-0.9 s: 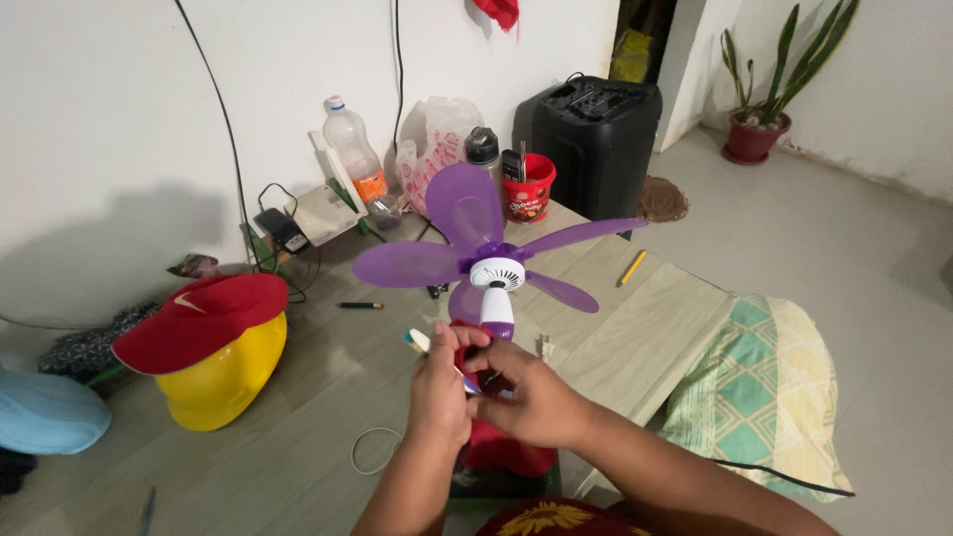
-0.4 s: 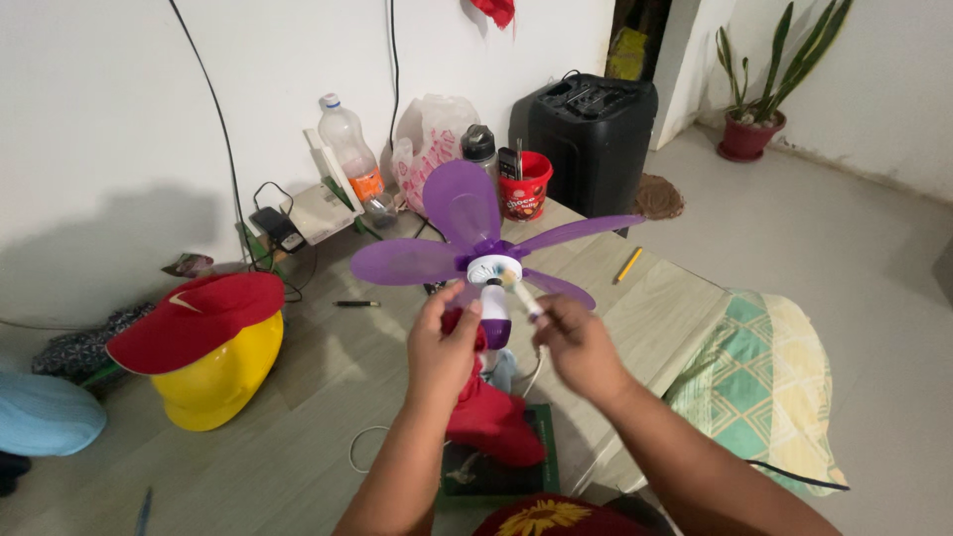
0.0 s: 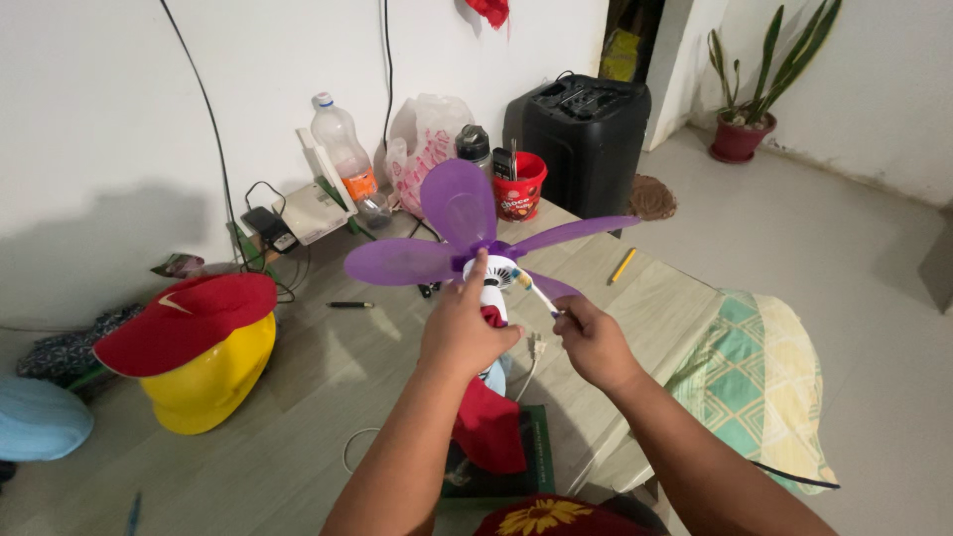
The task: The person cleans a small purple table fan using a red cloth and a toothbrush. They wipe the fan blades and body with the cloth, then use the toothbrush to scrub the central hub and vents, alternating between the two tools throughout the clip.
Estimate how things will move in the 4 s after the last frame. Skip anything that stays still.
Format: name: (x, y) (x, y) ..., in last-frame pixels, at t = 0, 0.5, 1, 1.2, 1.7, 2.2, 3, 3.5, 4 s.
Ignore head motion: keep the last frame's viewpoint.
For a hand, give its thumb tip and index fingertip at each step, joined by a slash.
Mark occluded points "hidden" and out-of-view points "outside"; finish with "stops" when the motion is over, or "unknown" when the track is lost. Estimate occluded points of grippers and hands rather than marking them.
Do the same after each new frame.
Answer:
white toothbrush: (543, 298) (529, 284) (525, 299) (529, 286) (528, 300) (529, 278) (516, 273) (519, 278) (546, 265)
left hand: (520, 333)/(477, 247) (510, 333)/(476, 246) (512, 332)/(472, 248) (512, 332)/(469, 248) (513, 331)/(472, 249) (508, 328)/(457, 259) stops
right hand: (563, 325)/(556, 306) (547, 300)/(539, 279) (537, 313)/(530, 299) (548, 304)/(538, 285) (541, 316)/(533, 300) (525, 296)/(526, 264) (517, 291)/(508, 263) (520, 297)/(513, 267) (530, 287)/(525, 262)

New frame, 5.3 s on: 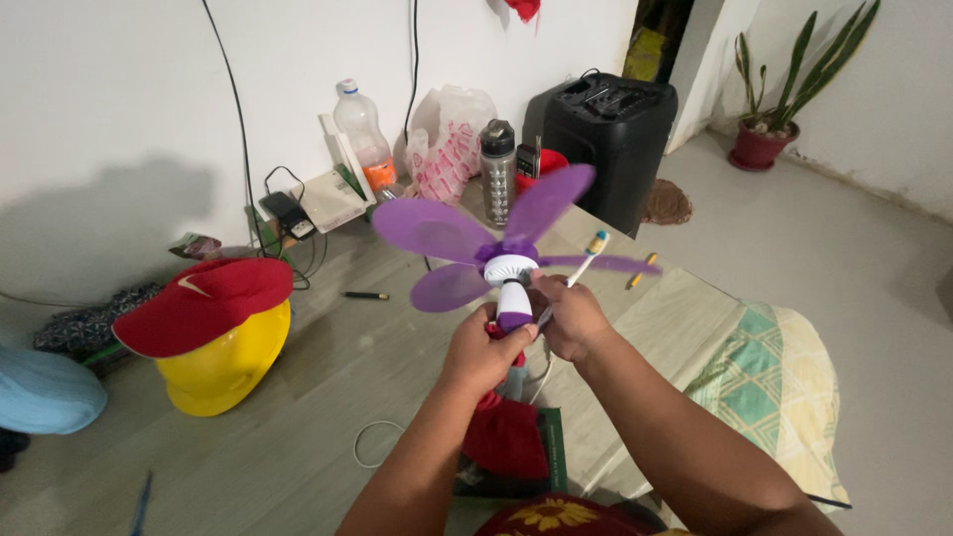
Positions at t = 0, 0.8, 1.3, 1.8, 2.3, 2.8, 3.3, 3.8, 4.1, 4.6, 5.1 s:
white toothbrush: (573, 277) (574, 277) (573, 287) (585, 297) (554, 292) (557, 290) (560, 308) (555, 305) (550, 312) stops
left hand: (534, 329)/(517, 319) (535, 332)/(511, 320) (533, 336)/(508, 319) (532, 323)/(496, 296) (535, 323)/(487, 252) (535, 321)/(488, 255) (533, 321)/(483, 254) (534, 324)/(480, 260) stops
right hand: (538, 270)/(524, 280) (519, 291)/(541, 295) (519, 295)/(541, 307) (549, 306)/(548, 313) (566, 312)/(558, 298) (565, 311)/(557, 297) (566, 321)/(565, 307) (564, 319)/(561, 305) (561, 327)/(560, 314) (558, 324)/(558, 311) (557, 322)/(554, 308)

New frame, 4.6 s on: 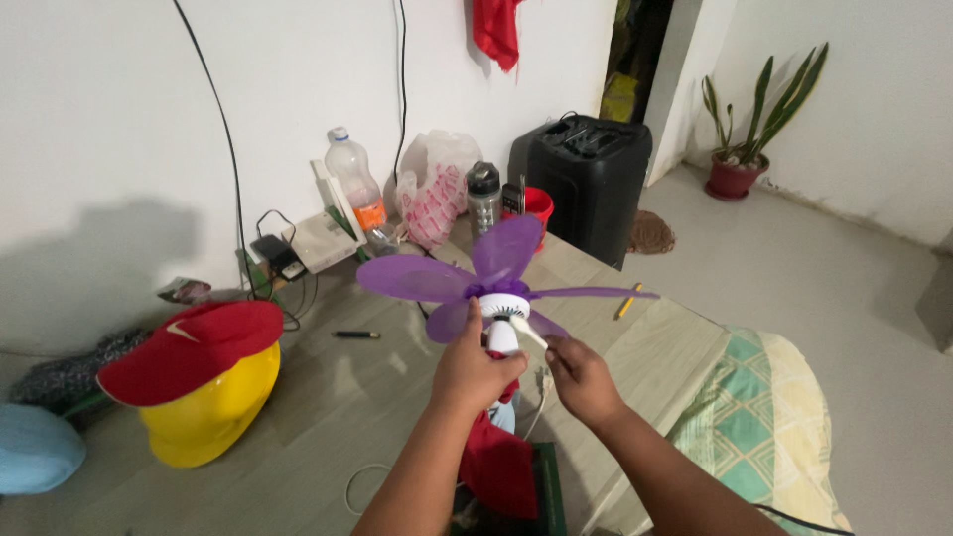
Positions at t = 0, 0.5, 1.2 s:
white toothbrush: (539, 339) (537, 339) (522, 313)
red cloth: (499, 462) (500, 464) (459, 412)
left hand: (526, 360)/(468, 297) (526, 361)/(467, 300) (462, 282)/(453, 289)
right hand: (550, 355)/(549, 342) (548, 353)/(545, 339) (527, 331)/(520, 328)

